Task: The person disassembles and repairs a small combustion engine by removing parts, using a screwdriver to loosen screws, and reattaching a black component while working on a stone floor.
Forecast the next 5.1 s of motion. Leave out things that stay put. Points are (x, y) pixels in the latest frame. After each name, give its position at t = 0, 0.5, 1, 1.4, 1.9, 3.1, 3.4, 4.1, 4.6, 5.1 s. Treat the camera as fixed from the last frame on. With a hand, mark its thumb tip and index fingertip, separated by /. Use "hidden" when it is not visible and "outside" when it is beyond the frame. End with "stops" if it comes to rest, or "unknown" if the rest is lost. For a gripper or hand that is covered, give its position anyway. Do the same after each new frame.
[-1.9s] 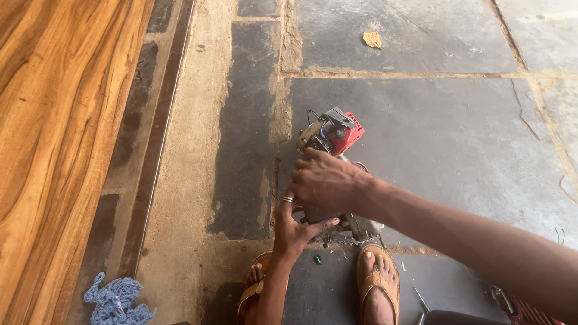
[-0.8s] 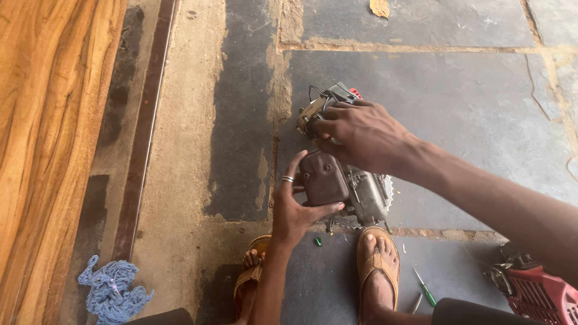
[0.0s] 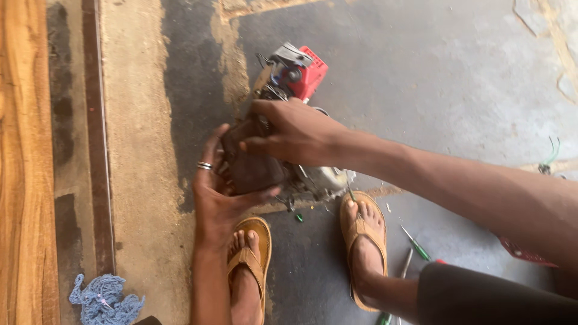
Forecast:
grey metal engine block: (312, 167) (304, 164) (304, 143) (303, 139) (299, 155) (295, 153) (297, 156) (302, 140) (302, 159) (294, 146)
dark brown muffler box: (251, 161) (244, 160) (236, 168) (237, 167) (239, 159) (246, 160) (253, 159) (252, 161) (260, 159) (249, 167)
left hand: (274, 194)/(230, 128) (217, 158)/(222, 139) (215, 161)/(224, 150) (213, 158)/(224, 152) (218, 151)/(222, 136) (228, 153)/(220, 134) (272, 173)/(233, 132) (278, 171)/(249, 137) (278, 170)/(247, 136) (275, 174)/(246, 144)
right hand: (243, 145)/(250, 127) (234, 140)/(244, 125) (232, 140)/(238, 131) (236, 140)/(242, 135) (233, 137)/(238, 126) (245, 137)/(243, 138) (247, 137)/(243, 134) (242, 167)/(258, 149) (256, 167)/(262, 158) (251, 168)/(252, 151)

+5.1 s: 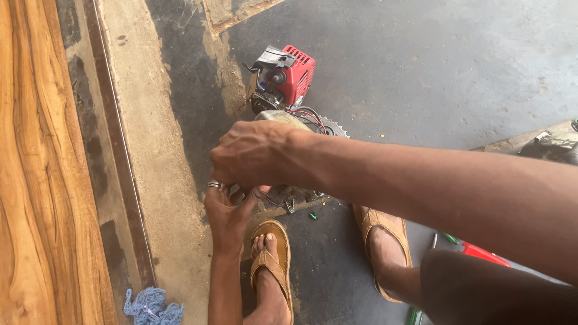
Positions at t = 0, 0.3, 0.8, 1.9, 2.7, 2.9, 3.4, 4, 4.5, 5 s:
grey metal engine block: (287, 155) (287, 156) (289, 151) (292, 155) (294, 155) (291, 156) (291, 159) (296, 166) (286, 157) (291, 154)
dark brown muffler box: (244, 182) (246, 183) (247, 184) (250, 183) (253, 182) (253, 181) (255, 177) (257, 176) (253, 167) (258, 168)
left hand: (267, 186)/(242, 159) (269, 186)/(244, 160) (272, 186)/(239, 154) (272, 186)/(235, 150) (273, 183)/(233, 147) (273, 183)/(234, 146) (272, 185)/(233, 144) (269, 185)/(233, 145) (266, 185)/(232, 143) (242, 166)/(233, 160)
right hand: (244, 184)/(244, 167) (243, 186)/(253, 171) (247, 183)/(259, 159) (253, 175)/(263, 157) (260, 172)/(276, 151) (261, 173)/(256, 161) (265, 167)/(263, 147) (262, 157)/(252, 146) (286, 199)/(232, 135) (270, 197)/(238, 133)

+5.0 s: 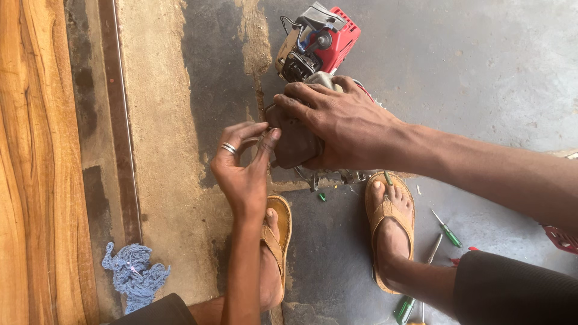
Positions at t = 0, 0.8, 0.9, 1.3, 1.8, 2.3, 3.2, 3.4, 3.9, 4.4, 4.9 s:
left hand: (275, 132)/(264, 124) (274, 130)/(271, 127) (272, 133)/(270, 127) (261, 136)/(264, 129) (264, 136)/(264, 119) (264, 133)/(266, 132) (262, 131)/(267, 123) (269, 131)/(266, 131) (265, 132)/(274, 123) (259, 132)/(269, 122) (278, 127)/(274, 138)
right hand: (301, 171)/(278, 94) (304, 170)/(276, 96) (303, 171)/(276, 96) (306, 168)/(277, 94) (316, 168)/(278, 97) (312, 167)/(281, 98) (316, 170)/(283, 97) (316, 170)/(282, 95) (309, 169)/(282, 95) (315, 169)/(286, 95) (316, 168)/(286, 97)

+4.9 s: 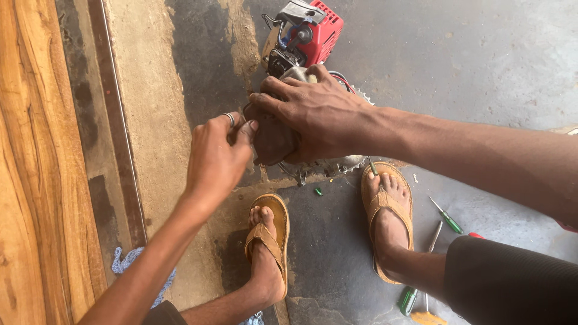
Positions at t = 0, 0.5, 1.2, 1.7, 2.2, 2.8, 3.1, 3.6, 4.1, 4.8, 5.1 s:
left hand: (251, 125)/(250, 136) (250, 128)/(248, 142) (248, 131)/(248, 141) (237, 132)/(250, 126) (246, 133)/(253, 119) (247, 127)/(250, 130) (248, 130)/(256, 114) (259, 117)/(267, 105) (263, 121)/(259, 96) (288, 141)/(258, 90) (282, 142)/(255, 94)
right hand: (290, 163)/(252, 95) (294, 163)/(252, 94) (293, 166)/(252, 97) (291, 165)/(249, 98) (294, 163)/(252, 98) (290, 163)/(250, 96) (293, 162)/(254, 95) (294, 166)/(253, 77) (291, 165)/(252, 72) (304, 165)/(252, 68) (382, 109)/(384, 54)

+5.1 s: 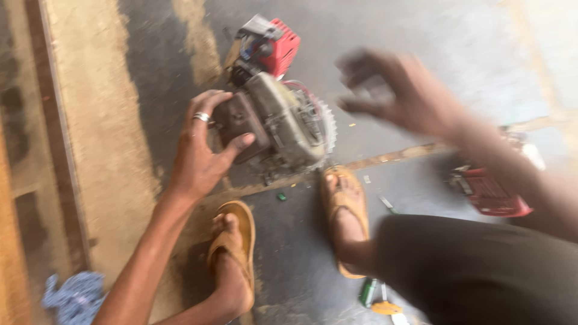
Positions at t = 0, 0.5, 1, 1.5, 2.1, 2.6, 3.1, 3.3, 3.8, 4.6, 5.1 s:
grey metal engine block: (284, 125) (290, 121) (294, 127) (308, 126) (293, 116) (292, 116) (294, 118) (293, 116) (293, 117) (294, 116) (299, 120)
dark brown muffler box: (239, 126) (250, 126) (255, 125) (274, 119) (265, 113) (263, 112) (266, 111) stops
yellow T-handle wrench: (386, 306) (386, 306) (398, 292) (519, 150) (94, 94) (71, 99) (129, 133) (128, 126) (116, 117) (206, 91) (48, 138)
left hand: (253, 137)/(229, 92) (260, 136)/(245, 98) (267, 129)/(251, 101) (289, 114)/(271, 98) (277, 106)/(265, 95) (276, 104)/(265, 92) (277, 103)/(267, 92) (275, 102)/(265, 90) (276, 101)/(264, 90) (272, 99)/(264, 91) (275, 107)/(264, 91)
right hand: (341, 108)/(340, 64) outside/(416, 303) (424, 279)/(428, 258) (570, 48)/(532, 6) (227, 58)/(209, 42) (214, 55)/(182, 42) (260, 127)/(201, 77) (258, 117)/(202, 86) (191, 60)/(247, 75) (227, 109)/(184, 41) (169, 132)/(142, 92)

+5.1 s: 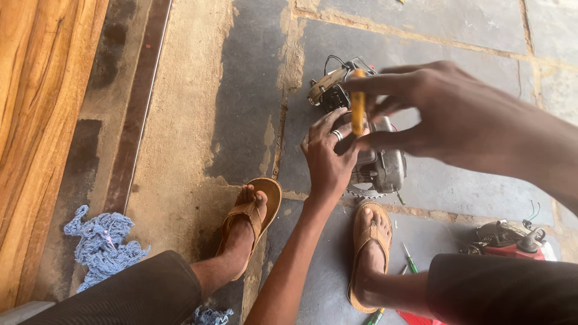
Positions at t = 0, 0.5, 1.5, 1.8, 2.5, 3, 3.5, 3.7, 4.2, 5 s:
yellow T-handle wrench: (359, 104) (375, 112) (371, 106) (369, 96) (364, 114) (362, 109) (359, 110) (366, 100) (370, 104) (358, 87)
right hand: (359, 130)/(348, 93) (373, 94)/(350, 93) (349, 106)/(351, 100) (362, 97)/(371, 86) (354, 106)/(342, 88) (350, 98)/(347, 84) (355, 105)/(348, 86) (358, 102)/(374, 85) (355, 117)/(353, 90) (365, 109)/(358, 87)

